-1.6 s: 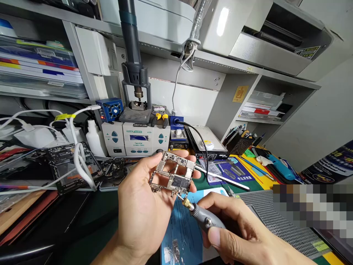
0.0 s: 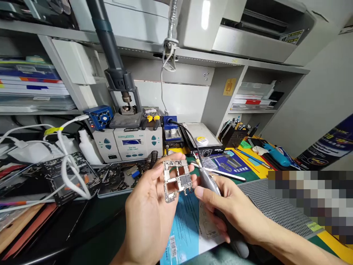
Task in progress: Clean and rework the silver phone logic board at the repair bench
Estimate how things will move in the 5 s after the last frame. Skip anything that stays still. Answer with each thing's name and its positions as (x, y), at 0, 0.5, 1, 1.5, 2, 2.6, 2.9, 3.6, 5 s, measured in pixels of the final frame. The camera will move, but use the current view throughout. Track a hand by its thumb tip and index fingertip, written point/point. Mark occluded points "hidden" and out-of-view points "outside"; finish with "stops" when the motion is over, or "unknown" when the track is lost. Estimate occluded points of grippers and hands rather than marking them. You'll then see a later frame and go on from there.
silver phone logic board: (177, 179) (189, 184) (177, 164) (172, 172) (173, 172) stops
gray rotary grinding pen: (220, 206) (227, 192) (229, 200) (217, 233) (211, 221) stops
left hand: (162, 163)/(179, 155) (192, 174)/(198, 173) (186, 169)/(186, 169) (182, 178)/(181, 180) (177, 178)/(177, 176) stops
right hand: (195, 188)/(201, 196) (203, 176)/(213, 189) (218, 169)/(208, 179) (196, 197)/(199, 218) (193, 194)/(194, 217) (193, 193)/(195, 217) (193, 193)/(199, 217) stops

